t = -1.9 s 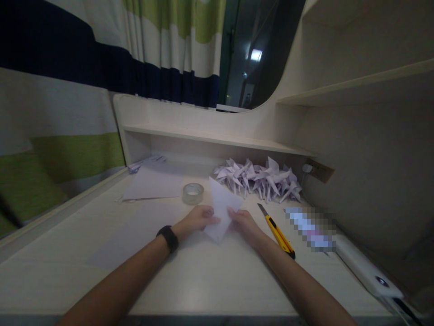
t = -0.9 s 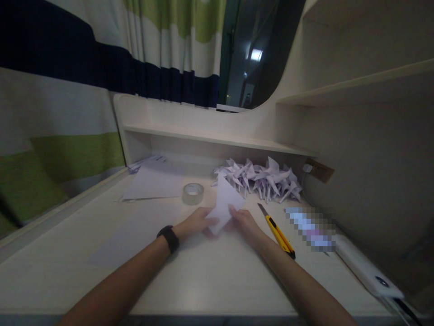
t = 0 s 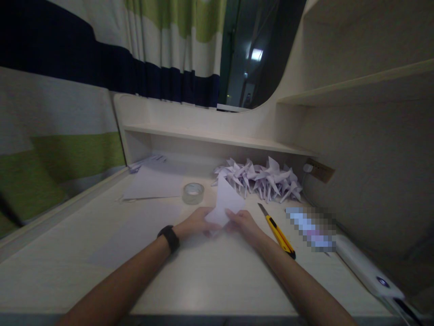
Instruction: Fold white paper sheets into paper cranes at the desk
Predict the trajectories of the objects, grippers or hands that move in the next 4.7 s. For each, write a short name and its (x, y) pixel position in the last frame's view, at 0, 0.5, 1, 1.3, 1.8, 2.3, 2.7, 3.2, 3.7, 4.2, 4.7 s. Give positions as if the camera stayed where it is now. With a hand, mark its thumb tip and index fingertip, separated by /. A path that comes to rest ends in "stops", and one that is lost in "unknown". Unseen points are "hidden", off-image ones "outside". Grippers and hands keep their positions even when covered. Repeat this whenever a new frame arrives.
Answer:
folded white paper sheet: (227, 203) (227, 203) (226, 203) (226, 204) (226, 204) (226, 204) (226, 204) (226, 204) (226, 204) (221, 207) (219, 207)
left hand: (223, 228)/(223, 218) (222, 230)/(223, 219) (222, 231)/(223, 221) (222, 231)/(222, 221) (224, 229)/(223, 221) (223, 228)/(223, 221) (223, 228)/(223, 221) (222, 231)/(223, 220) (221, 228)/(221, 217) (221, 223)/(220, 219) (220, 212)/(212, 225)
right hand: (227, 211)/(225, 223) (226, 212)/(225, 223) (226, 214)/(226, 225) (226, 214)/(225, 224) (226, 214)/(225, 226) (225, 214)/(225, 225) (225, 214)/(224, 224) (226, 215)/(225, 224) (225, 215)/(227, 223) (230, 209)/(234, 217) (236, 204)/(235, 212)

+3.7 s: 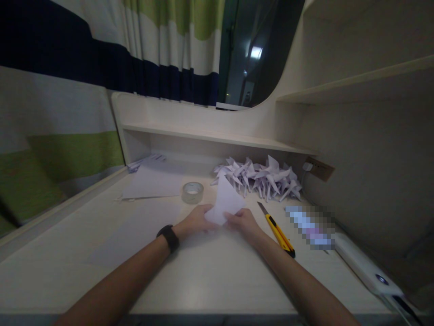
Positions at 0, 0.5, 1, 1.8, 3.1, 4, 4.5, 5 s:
folded white paper sheet: (226, 203) (221, 206) (218, 206) (222, 204) (205, 236) (223, 239) (235, 248) (241, 273)
left hand: (221, 227)/(220, 216) (221, 222)/(220, 218) (220, 211)/(211, 224) unknown
right hand: (225, 214)/(226, 222) (230, 208)/(234, 216) (235, 203)/(235, 211) (232, 207)/(233, 212) (244, 225)/(242, 229) (263, 232)/(255, 229) (263, 285)/(252, 272) (265, 278)/(252, 267)

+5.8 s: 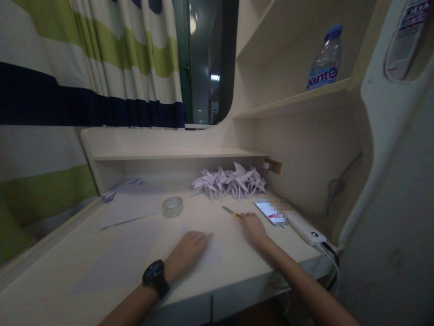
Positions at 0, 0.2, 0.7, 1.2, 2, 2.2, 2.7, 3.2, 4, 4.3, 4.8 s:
folded white paper sheet: (210, 251) (210, 251) (206, 249) (204, 251) (203, 251) (202, 251) (198, 254) (198, 254) (198, 254) (197, 257) (203, 245)
yellow utility knife: (241, 218) (234, 231) (229, 253) (230, 253) (231, 247) (229, 250) (226, 257) (223, 257) (226, 263) (225, 263) (226, 239)
left hand: (204, 247)/(213, 237) (202, 245)/(211, 239) (201, 245)/(209, 241) (210, 253)/(217, 240) (204, 249)/(213, 244) (204, 249)/(213, 243) (207, 253)/(216, 244) (207, 262)/(218, 248) (200, 251)/(212, 240) (193, 248)/(199, 242) (202, 241)/(206, 232)
right hand: (245, 223)/(241, 219) (241, 234)/(234, 231) (241, 251)/(231, 251) (241, 253)/(233, 254) (239, 248)/(230, 246) (237, 251)/(228, 251) (237, 257)/(228, 259) (222, 261)/(219, 259) (227, 266)/(223, 265) (228, 265)/(222, 264) (225, 242)/(221, 242)

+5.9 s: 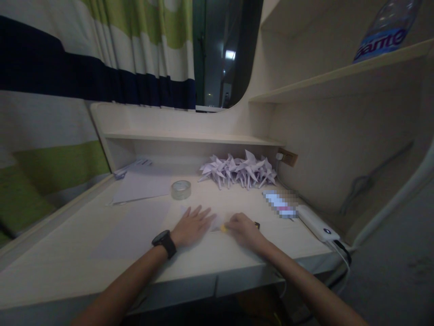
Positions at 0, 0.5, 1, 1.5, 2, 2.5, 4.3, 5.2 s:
yellow utility knife: (230, 227) (231, 231) (229, 230) (227, 230) (228, 231) (241, 236) (237, 222) (230, 232)
right hand: (228, 229)/(224, 227) (230, 233)/(226, 231) (228, 232)/(224, 231) (226, 233)/(222, 231) (227, 234)/(222, 233) (242, 238)/(236, 235) (238, 226)/(232, 221) (230, 235)/(225, 233)

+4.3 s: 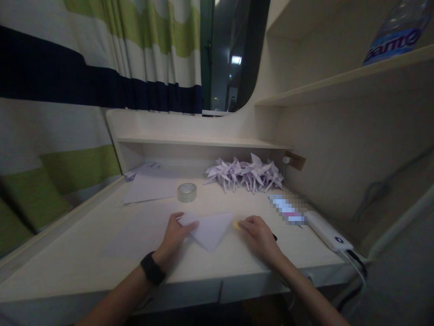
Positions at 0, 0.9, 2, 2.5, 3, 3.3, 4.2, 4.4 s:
folded white paper sheet: (209, 229) (208, 230) (209, 237) (209, 238) (209, 238) (208, 230) (199, 222) (195, 218)
yellow utility knife: (243, 226) (235, 237) (232, 239) (232, 242) (237, 253) (236, 252) (257, 233) (257, 232)
left hand: (196, 219)/(189, 212) (201, 226)/(201, 227) (215, 235)/(224, 226) unknown
right hand: (243, 231)/(238, 226) (235, 239)/(230, 237) (230, 242)/(225, 238) (231, 243)/(227, 243) (237, 254)/(231, 254) (236, 255)/(232, 255) (255, 237)/(249, 233) (252, 234)/(246, 229)

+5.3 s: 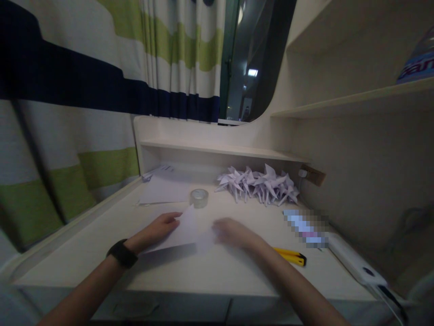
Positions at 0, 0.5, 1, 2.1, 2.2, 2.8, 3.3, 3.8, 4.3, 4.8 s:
folded white paper sheet: (182, 234) (205, 229) (208, 235) (210, 239) (210, 239) (214, 242) stops
yellow utility knife: (277, 254) (274, 255) (280, 243) (262, 222) stops
small white paper piece: hidden hidden hidden (224, 219) (224, 219) (233, 198) (225, 213) (217, 201) (216, 211) (220, 211)
left hand: (183, 222)/(187, 218) (206, 219)/(207, 214) (207, 224)/(210, 221) (211, 223)/(213, 220) (211, 223)/(213, 220) (215, 229)/(219, 225) (218, 210)/(217, 214) (208, 203)/(207, 206) (209, 202)/(201, 192) (215, 214)/(215, 208)
right hand: (216, 241)/(215, 234) (259, 248)/(252, 234) (280, 248)/(281, 249) (232, 235)/(233, 221) (234, 235)/(235, 221) (239, 205)/(237, 204) (227, 210)/(226, 214) (226, 211)/(229, 197) (226, 211)/(224, 209) (229, 211)/(227, 210)

